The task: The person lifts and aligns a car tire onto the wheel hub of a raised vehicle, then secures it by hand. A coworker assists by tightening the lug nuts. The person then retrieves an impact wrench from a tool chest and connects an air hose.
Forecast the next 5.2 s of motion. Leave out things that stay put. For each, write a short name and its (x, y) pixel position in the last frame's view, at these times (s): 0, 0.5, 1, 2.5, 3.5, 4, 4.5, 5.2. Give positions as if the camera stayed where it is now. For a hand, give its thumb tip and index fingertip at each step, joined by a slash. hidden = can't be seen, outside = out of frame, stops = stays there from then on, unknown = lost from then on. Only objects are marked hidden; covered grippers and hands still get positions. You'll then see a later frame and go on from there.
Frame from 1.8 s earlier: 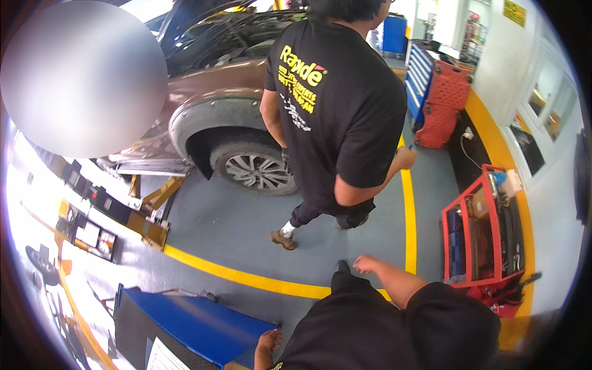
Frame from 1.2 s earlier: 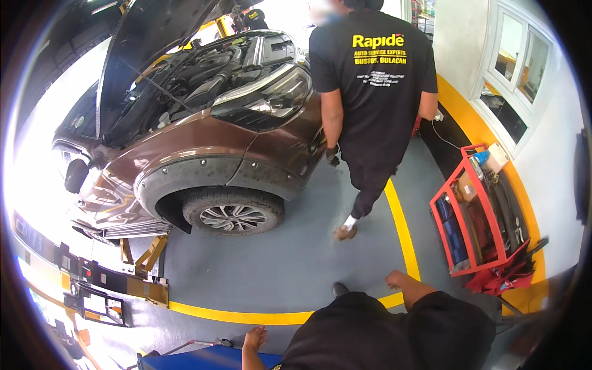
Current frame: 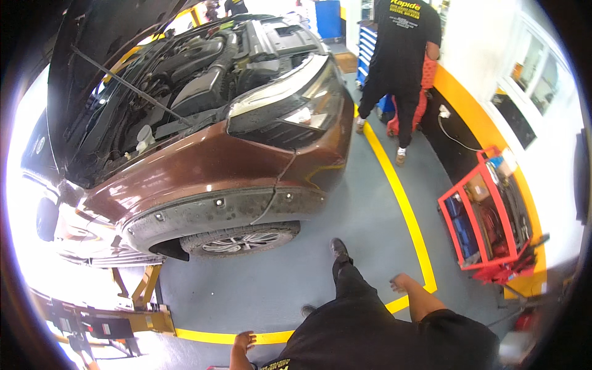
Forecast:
left hand: (249, 334)/(253, 331) (276, 300)/(280, 297) (278, 308)/(282, 306) (294, 311)/(293, 308) (335, 309)/(336, 308) (374, 190)/(371, 193) (377, 125)/(375, 130) (387, 82)/(388, 85)
right hand: (389, 282)/(386, 282) (379, 214)/(379, 216) (380, 229)/(381, 232) (409, 255)/(408, 259) (425, 232)/(425, 233) (438, 202)/(436, 208) (437, 105)/(436, 107) (407, 49)/(410, 49)

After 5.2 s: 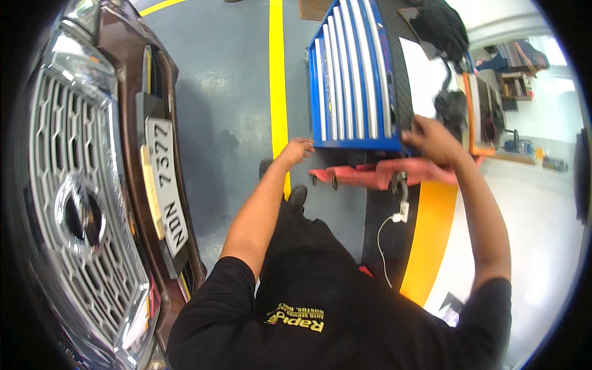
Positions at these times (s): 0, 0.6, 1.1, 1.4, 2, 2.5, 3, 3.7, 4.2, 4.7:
black deep impact socket: hidden hidden hidden hidden hidden hidden hidden (335, 116) (335, 116) (312, 120)
blue drawer of assorted tools: hidden (329, 79) (312, 89) (305, 89) (296, 92) (316, 84) (331, 77) stops
blue drawer of sockets: hidden (336, 74) (336, 74) (336, 74) (336, 74) (336, 74) (338, 78) (308, 82) (299, 91) (299, 94)
left hand: (313, 146)/(314, 145) (341, 128)/(330, 132) (300, 128)/(294, 133) (284, 126)/(278, 130) (261, 127)/(257, 130) (310, 129)/(297, 122) (350, 122)/(338, 122) (290, 114)/(289, 108) (276, 126)/(273, 122) (312, 130)/(310, 116)
right hand: (409, 139)/(420, 138) (410, 158)/(428, 148) (413, 163)/(430, 153) (412, 161)/(431, 151) (415, 163)/(431, 151) (411, 159)/(431, 151) (410, 159)/(430, 150) (410, 160)/(431, 153) (415, 158)/(436, 154) (420, 161)/(440, 155)

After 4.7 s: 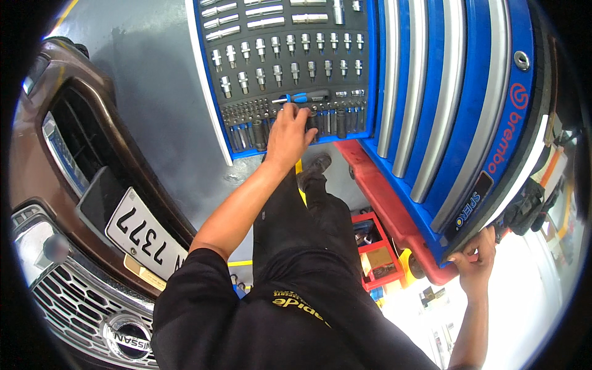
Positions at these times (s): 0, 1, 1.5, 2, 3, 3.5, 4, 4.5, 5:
black deep impact socket: (312, 125) (235, 139) (293, 113) hidden hidden hidden hidden hidden hidden
blue drawer of assorted tools: (341, 35) (341, 35) (341, 35) (341, 35) (341, 35) (350, 38) (319, 41) (301, 41) (314, 38)
blue drawer of sockets: (287, 74) (290, 48) (355, 37) (374, 46) stops
blue drawer with grey tool case: (325, 36) (325, 36) (325, 36) (328, 44) (301, 44) (329, 36) hidden hidden hidden
left hand: (313, 133)/(308, 111) (233, 114)/(238, 103) (304, 89)/(306, 86) (345, 74)/(329, 70) (280, 70)/(271, 75) (366, 86)/(351, 81) (285, 69)/(279, 64) (256, 65)/(244, 57) (291, 5)/outside
right hand: (443, 260)/(470, 257) (438, 265)/(464, 261) (440, 270)/(464, 248) (445, 270)/(461, 256) (441, 278)/(451, 263) (443, 270)/(458, 259) (438, 270)/(456, 263) (439, 269)/(460, 261) (440, 273)/(462, 260)

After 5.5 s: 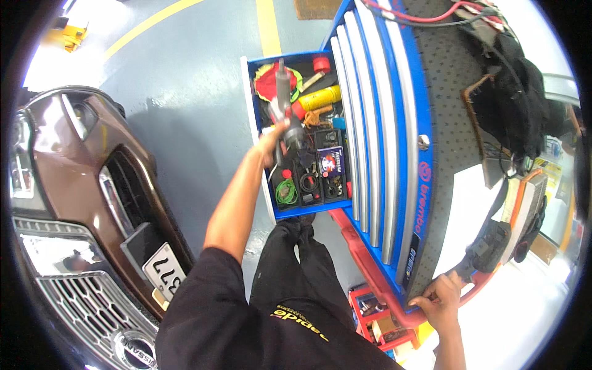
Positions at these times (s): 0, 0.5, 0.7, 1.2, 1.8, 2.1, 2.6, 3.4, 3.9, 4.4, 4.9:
grey pneumatic impact wrench: (287, 113) (245, 268) (221, 290) (202, 258) (133, 31) outside hidden hidden hidden hidden hidden
black deep impact socket: hidden (241, 297) (230, 310) (212, 299) (90, 74) (94, 2) hidden hidden hidden hidden hidden
left hand: (290, 122)/(291, 134) (247, 277)/(252, 257) (228, 300)/(232, 266) (223, 289)/(218, 241) (113, 75)/(111, 22) outside unknown
right hand: (408, 305)/(428, 300) (405, 291)/(421, 287) (407, 288)/(422, 284) (407, 301)/(417, 293) (107, 37)/(131, 55) outside unknown

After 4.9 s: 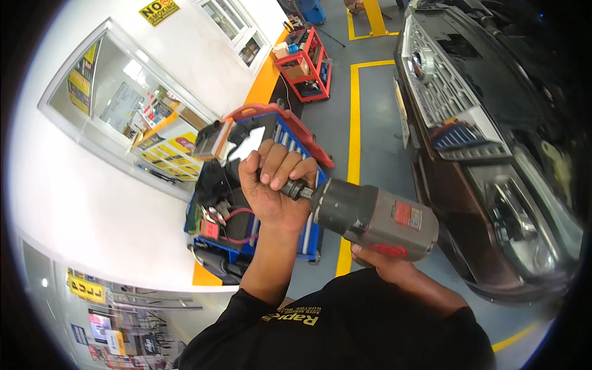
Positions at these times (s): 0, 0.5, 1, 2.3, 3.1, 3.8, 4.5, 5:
grey pneumatic impact wrench: (375, 218) (334, 97) (315, 49) (367, 1) outside outside outside outside
black deep impact socket: (288, 187) (290, 77) (299, 31) outside outside outside hidden hidden
left hand: (254, 152)/(260, 171) (271, 44)/(272, 51) (298, 35)/(308, 33) (369, 1)/(373, 3) outside outside outside (392, 33)/(394, 37)
right hand: (352, 252)/(353, 241) (316, 107)/(319, 101) (319, 51)/(320, 41) (369, 0)/(372, 1) outside outside outside outside

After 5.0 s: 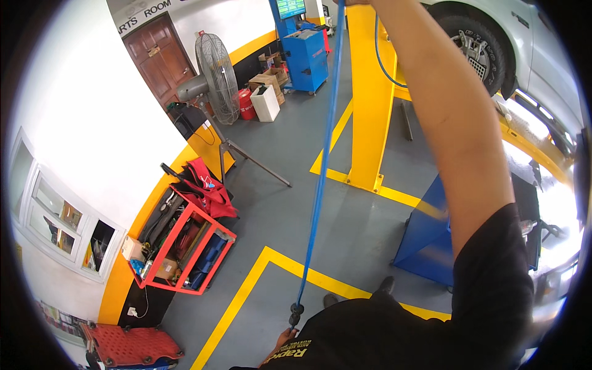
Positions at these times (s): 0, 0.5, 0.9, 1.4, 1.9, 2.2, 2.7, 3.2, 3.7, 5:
blue air hose with coupler: (321, 185) (377, 196) (372, 222) (342, 201) (357, 213) (384, 198) (370, 199) (359, 212) (362, 215) (352, 209)
left hand: (296, 329)/(297, 331) (265, 216)/(272, 227) (383, 90)/(392, 102) (333, 280)/(335, 286) (298, 157)/(320, 156) (405, 87)/(414, 103) (356, 259)/(362, 268) (330, 125)/(342, 121) (364, 193)/(372, 202) (357, 206)/(364, 215)
right hand: outside (370, 201)/(371, 209) (354, 246)/(353, 249) outside (344, 238)/(345, 245) (365, 280)/(361, 275) outside/(360, 7) (344, 231)/(345, 231) (374, 178)/(367, 169) (381, 146)/(368, 141)

